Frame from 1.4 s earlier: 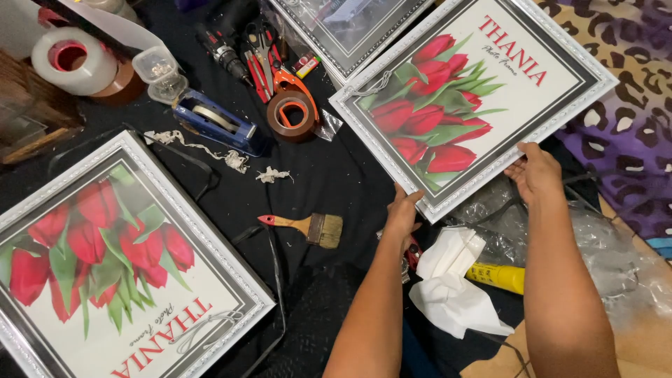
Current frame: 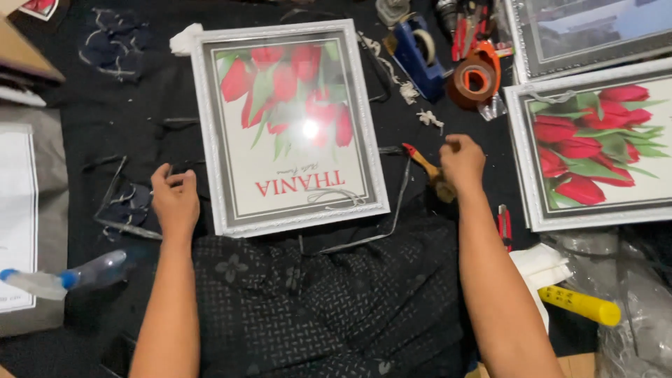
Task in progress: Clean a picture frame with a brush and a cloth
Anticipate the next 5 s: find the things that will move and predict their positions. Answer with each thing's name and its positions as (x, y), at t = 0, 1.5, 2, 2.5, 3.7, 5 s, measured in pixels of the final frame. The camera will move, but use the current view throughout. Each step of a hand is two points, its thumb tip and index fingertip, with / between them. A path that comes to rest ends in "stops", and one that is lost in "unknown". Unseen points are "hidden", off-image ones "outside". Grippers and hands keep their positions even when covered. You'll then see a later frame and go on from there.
paintbrush with red-tipped wooden handle: (433, 172) (189, 206) (288, 237) (288, 195) (261, 190) (331, 155)
left hand: (192, 174)/(167, 167) (113, 230)/(131, 220) (136, 205)/(144, 198) (119, 213)/(132, 197) (132, 193)/(152, 184) (117, 211)/(131, 200)
right hand: (447, 147)/(448, 139) (203, 192)/(203, 189) (293, 235)/(294, 227) (298, 187)/(298, 179) (265, 188)/(270, 183) (341, 148)/(344, 140)

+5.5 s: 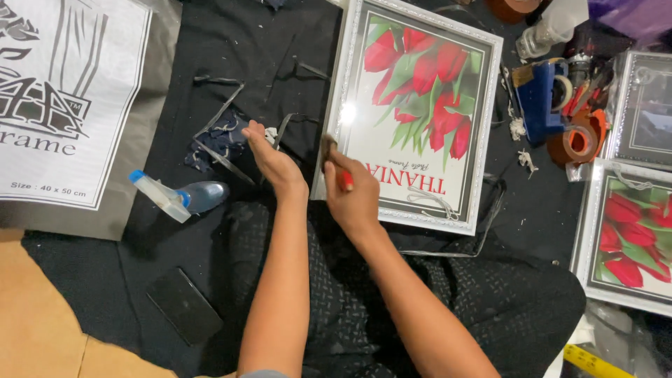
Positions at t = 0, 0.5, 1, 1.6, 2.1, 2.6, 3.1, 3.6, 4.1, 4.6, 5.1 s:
paintbrush with red-tipped wooden handle: (336, 163) (433, 232) (423, 183) (345, 122) (482, 175) (396, 99) (397, 119) (496, 136) (368, 53) (437, 106) (488, 74)
left hand: (249, 133)/(251, 121) (263, 133)/(250, 105) (253, 142)/(264, 111) (307, 121)/(285, 109) (335, 133)/(308, 111) (322, 101)/(302, 85) (312, 75)/(313, 56) (319, 74)/(321, 65) (315, 80)/(317, 72) (326, 73)/(332, 72) (319, 72)/(327, 73)
right hand: (328, 164)/(331, 152) (428, 233)/(427, 226) (419, 182)/(422, 174) (343, 117)/(345, 112) (477, 174)/(480, 169) (392, 96)/(399, 84) (394, 114)/(394, 111) (493, 132)/(500, 129) (368, 48)/(369, 42) (435, 103)/(438, 98) (487, 68)/(491, 59)

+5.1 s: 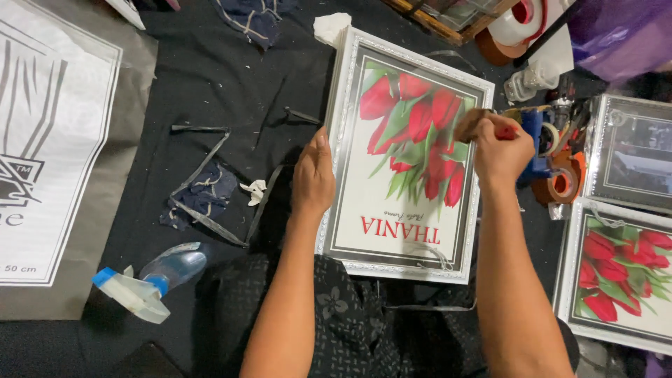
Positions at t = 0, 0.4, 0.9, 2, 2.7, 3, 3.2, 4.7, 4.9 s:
paintbrush with red-tipped wooden handle: (485, 128) (406, 109) (494, 114) (460, 72) (410, 6) (494, 69) (444, 56) outside (449, 13)
left hand: (319, 137)/(323, 128) (323, 136)/(325, 127) (318, 142)/(319, 128) (310, 137)/(311, 127) (307, 140)/(308, 128) (305, 141)/(308, 127) (306, 137)/(310, 127) (297, 139)/(300, 129) (296, 141)/(300, 130)
right hand: (485, 123)/(489, 114) (410, 104)/(409, 99) (500, 111)/(492, 109) (467, 68)/(472, 71) outside/(417, 2) (501, 58)/(501, 60) (452, 40)/(455, 48) outside outside

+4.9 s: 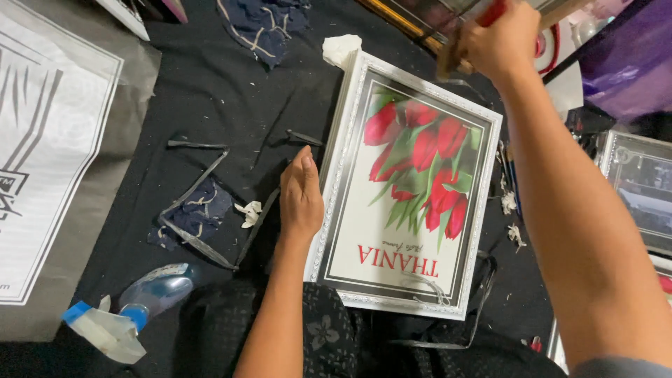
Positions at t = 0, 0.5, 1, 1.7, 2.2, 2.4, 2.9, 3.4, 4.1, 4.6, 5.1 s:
paintbrush with red-tipped wooden handle: (466, 42) (413, 67) (379, 156) (369, 49) (488, 86) (527, 98) (348, 33) (429, 294) (513, 337) (512, 211) (525, 117)
left hand: (305, 161)/(308, 148) (308, 161)/(311, 148) (298, 156)/(304, 144) (289, 156)/(300, 141) (294, 161)/(303, 146) (299, 161)/(306, 146) (301, 156)/(306, 144) (319, 170)/(320, 155) (336, 214)/(327, 195) (301, 168)/(270, 151) (304, 164)/(276, 146)
right hand: (473, 22)/(484, 28) (423, 60)/(419, 65) (376, 158)/(370, 146) (366, 47)/(371, 38) unknown

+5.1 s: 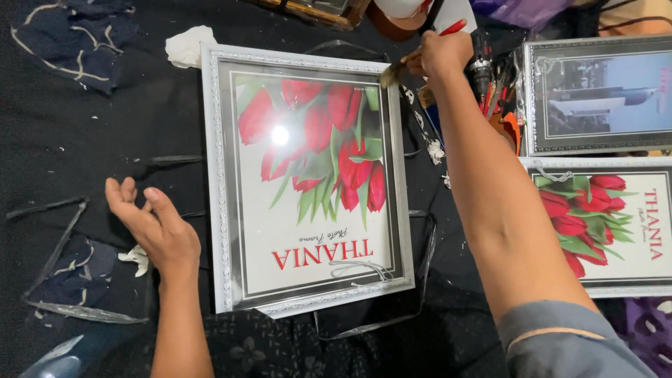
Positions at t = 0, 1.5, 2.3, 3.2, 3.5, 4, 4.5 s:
paintbrush with red-tipped wooden handle: (414, 59) (426, 49) (446, 277) (428, 62) (443, 149) (425, 170) (436, 78)
left hand: (147, 192)/(110, 181) (133, 193)/(114, 182) (131, 202)/(111, 187) (141, 190)/(128, 176) (139, 195)/(130, 178) (133, 198)/(126, 181) (131, 195)/(125, 179)
right hand: (431, 37)/(435, 45) (425, 44)/(426, 43) (446, 279)/(442, 273) (430, 61)/(436, 49) (454, 152)/(447, 142) (435, 174)/(426, 166) (443, 80)/(440, 70)

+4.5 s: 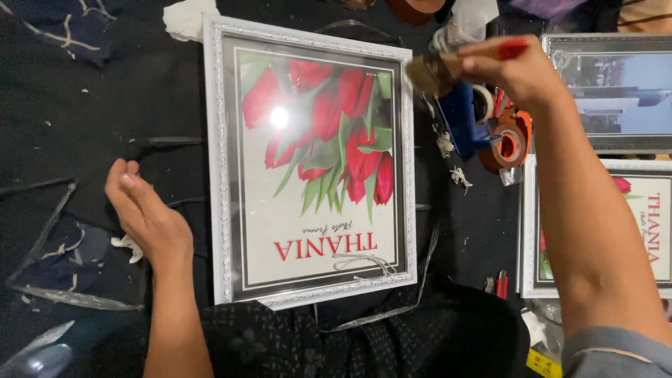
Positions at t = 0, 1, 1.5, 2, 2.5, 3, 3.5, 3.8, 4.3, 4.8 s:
paintbrush with red-tipped wooden handle: (458, 65) (448, 33) (331, 21) outside (199, 128) (215, 170) (326, 237) (388, 275) (260, 346) (426, 290)
left hand: (124, 181)/(117, 162) (119, 184)/(134, 164) (100, 190)/(120, 163) (86, 192)/(121, 161) (60, 198)/(104, 163) (58, 195)/(108, 162) (132, 168)/(163, 166) (230, 264)/(176, 221) (182, 285)/(132, 254) (72, 283)/(38, 255)
right hand: (465, 68)/(462, 56) (449, 34)/(448, 28) outside/(346, 11) outside (197, 122)/(198, 124) (214, 168)/(210, 162) unknown

